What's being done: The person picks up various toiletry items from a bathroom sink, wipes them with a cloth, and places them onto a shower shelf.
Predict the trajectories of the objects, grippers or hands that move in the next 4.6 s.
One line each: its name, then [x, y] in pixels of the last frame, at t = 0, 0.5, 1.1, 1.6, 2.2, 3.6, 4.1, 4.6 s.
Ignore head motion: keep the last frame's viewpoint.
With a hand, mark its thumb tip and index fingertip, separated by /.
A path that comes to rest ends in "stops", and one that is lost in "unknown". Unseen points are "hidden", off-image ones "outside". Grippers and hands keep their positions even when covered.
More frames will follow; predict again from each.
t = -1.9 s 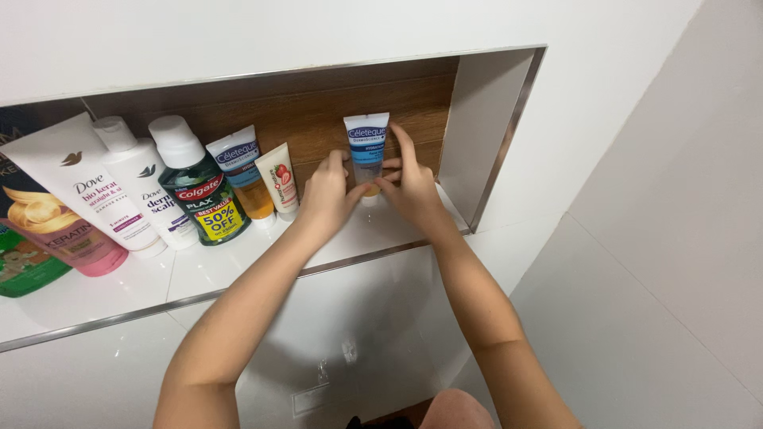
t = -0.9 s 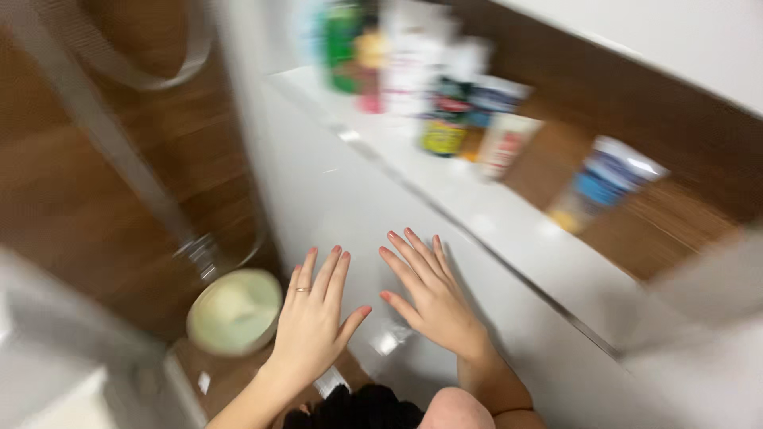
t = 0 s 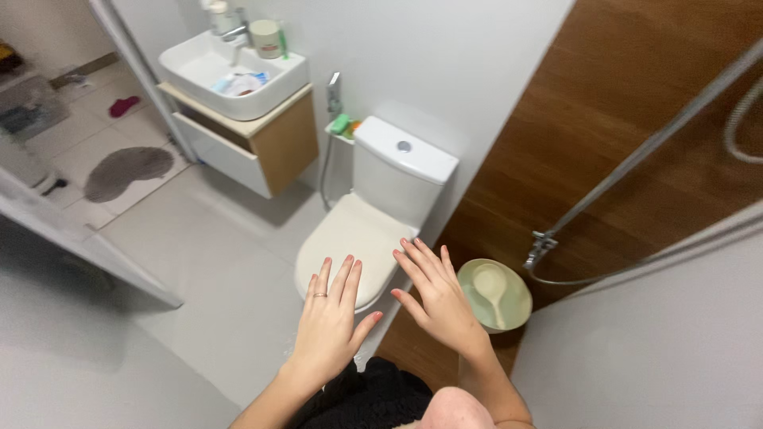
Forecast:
white, brown and checkered cloth: [242, 86] [242, 86] [242, 86] [242, 86] [242, 86] [242, 86] [223, 94] [234, 106]
left hand: [379, 315]/[354, 263] [267, 292]/[236, 250] [205, 239]/[168, 206] [128, 188]/[87, 154] [81, 134]/[58, 103] [125, 51]/[131, 32] [186, 66]/[188, 54] [191, 43]/[196, 44]
right hand: [393, 292]/[396, 251] [276, 268]/[270, 230] [209, 213]/[198, 181] [129, 166]/[118, 136] [77, 117]/[71, 92] [111, 27]/[121, 17] [182, 52]/[192, 43] [210, 54]/[218, 48]

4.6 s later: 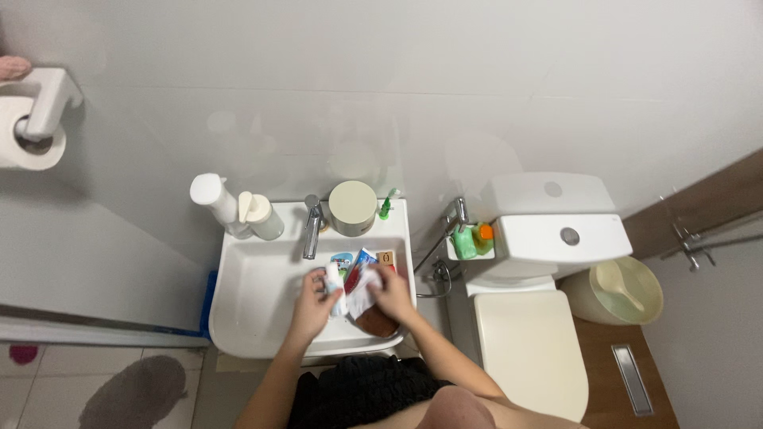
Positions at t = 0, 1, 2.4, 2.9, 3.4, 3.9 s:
small white bottle with teal label: [335, 290] [366, 246] [360, 234] [360, 227] [371, 235] [353, 235]
white, brown and checkered cloth: [370, 302] [383, 261] [387, 233] [385, 252] [388, 196] [368, 277]
left hand: [340, 292]/[327, 277] [363, 243]/[371, 231] [346, 233]/[378, 216] [322, 226]/[366, 203] [368, 236]/[374, 217] [348, 229]/[349, 214]
right hand: [371, 287]/[370, 268] [388, 235]/[373, 234] [398, 254]/[391, 224] [390, 279]/[385, 244] [403, 191]/[389, 183] [367, 271]/[368, 255]

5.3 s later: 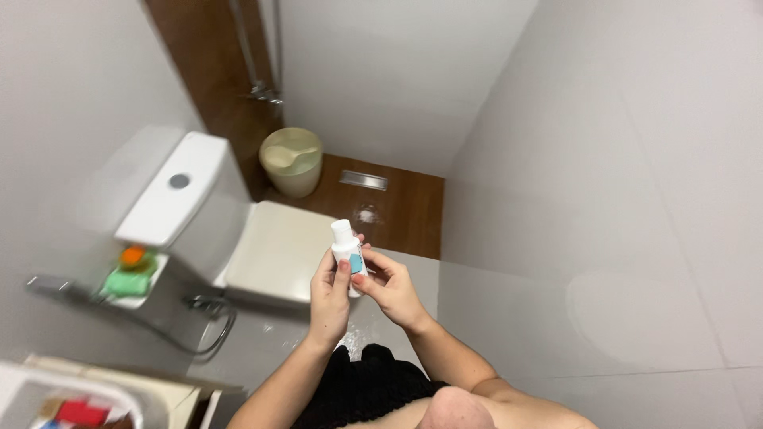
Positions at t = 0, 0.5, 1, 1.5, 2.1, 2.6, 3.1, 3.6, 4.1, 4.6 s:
small white bottle with teal label: [348, 256] [421, 213] [462, 167] [465, 126] [461, 66] [471, 9] outside outside outside outside
left hand: [344, 258]/[354, 237] [467, 185]/[471, 176] [513, 119]/[515, 115] [516, 74]/[515, 70] outside outside outside outside outside outside
right hand: [356, 278]/[351, 252] [473, 205]/[468, 185] [513, 135]/[511, 120] [518, 79]/[514, 69] [501, 10]/[500, 1] outside outside outside outside outside

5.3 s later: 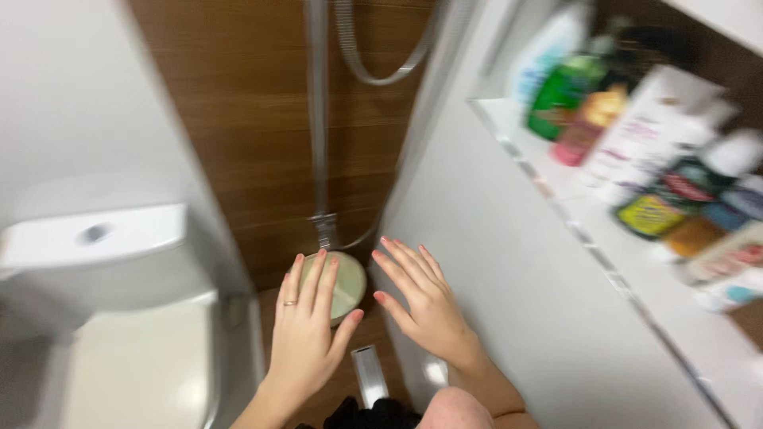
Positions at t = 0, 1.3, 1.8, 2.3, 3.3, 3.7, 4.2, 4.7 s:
left hand: [359, 311]/[331, 258] outside outside outside outside outside outside outside
right hand: [377, 294]/[377, 251] outside outside outside outside outside outside outside

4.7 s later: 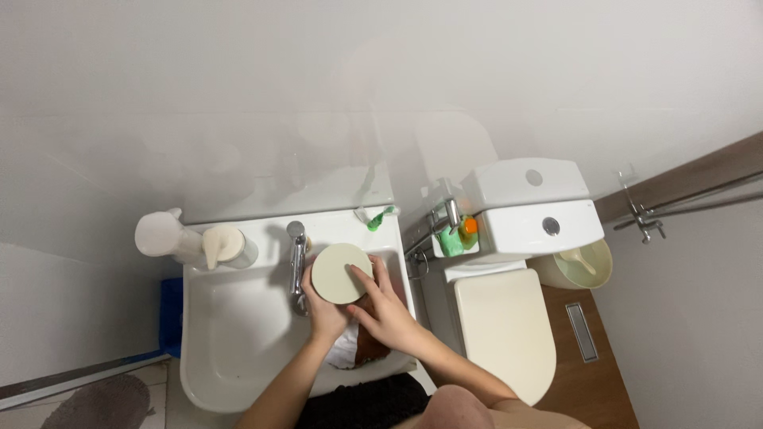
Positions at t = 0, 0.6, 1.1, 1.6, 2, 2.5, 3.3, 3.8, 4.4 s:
white, brown and checkered cloth: [355, 347] [355, 347] [376, 317] [424, 264] [363, 274] [387, 276] [433, 296] [411, 279] [456, 261]
pale green round lidded jar: [341, 275] [352, 280] [344, 278] [356, 280] [344, 277] [353, 276] [367, 264] [343, 240] [383, 245]
left hand: [359, 292]/[314, 264] [379, 317]/[329, 259] [371, 304]/[316, 258] [371, 305]/[333, 265] [373, 300]/[333, 260] [394, 308]/[381, 264] [405, 315]/[357, 244] [369, 285]/[352, 235] [360, 277]/[345, 242]
right hand: [350, 311]/[351, 266] [356, 320]/[364, 242] [370, 330]/[366, 296] [438, 265]/[432, 243] [357, 313]/[350, 278] [374, 308]/[366, 278] [416, 309]/[421, 268] [390, 286]/[391, 252] [440, 264]/[428, 237]

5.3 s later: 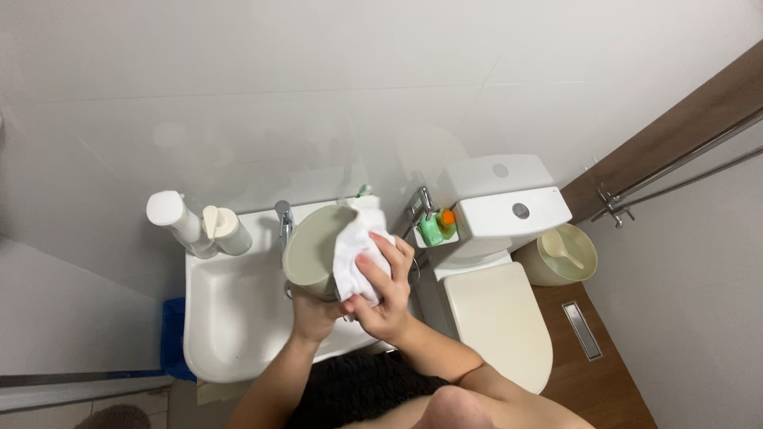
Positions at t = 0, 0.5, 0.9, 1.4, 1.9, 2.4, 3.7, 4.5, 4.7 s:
white, brown and checkered cloth: [360, 251] [373, 219] [404, 219] [383, 276] [367, 323] [367, 323] hidden hidden hidden
pale green round lidded jar: [320, 250] [346, 269] [362, 272] [334, 252] [351, 273] [401, 325] outside outside outside
left hand: [350, 303]/[334, 252] [381, 307]/[318, 238] [388, 312]/[344, 245] [363, 280]/[291, 234] [365, 310]/[327, 242] [411, 375]/[391, 286] outside outside outside
right hand: [353, 293]/[361, 258] [401, 251]/[362, 245] [412, 245]/[387, 242] [371, 267]/[365, 260] [390, 258]/[365, 256] [429, 311]/[403, 297] outside outside outside

